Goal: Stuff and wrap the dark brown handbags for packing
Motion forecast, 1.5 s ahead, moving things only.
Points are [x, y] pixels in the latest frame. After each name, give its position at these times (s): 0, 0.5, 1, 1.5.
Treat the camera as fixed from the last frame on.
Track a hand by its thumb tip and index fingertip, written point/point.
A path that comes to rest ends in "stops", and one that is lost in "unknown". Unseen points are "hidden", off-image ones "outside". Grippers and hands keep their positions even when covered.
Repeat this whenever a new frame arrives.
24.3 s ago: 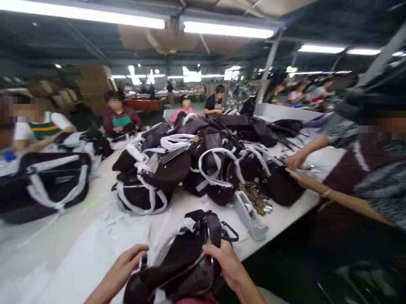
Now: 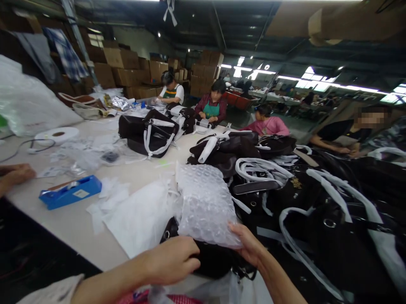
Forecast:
dark brown handbag with metal eyelets: [206, 258] [210, 273] [207, 271] [202, 274]
clear air-cushion stuffing sheet: [206, 205] [216, 201] [258, 213] [235, 207]
left hand: [192, 269]/[199, 266] outside outside outside
right hand: [226, 225]/[222, 226] [236, 223]/[233, 223] [259, 250]/[250, 244] [241, 240]/[237, 235]

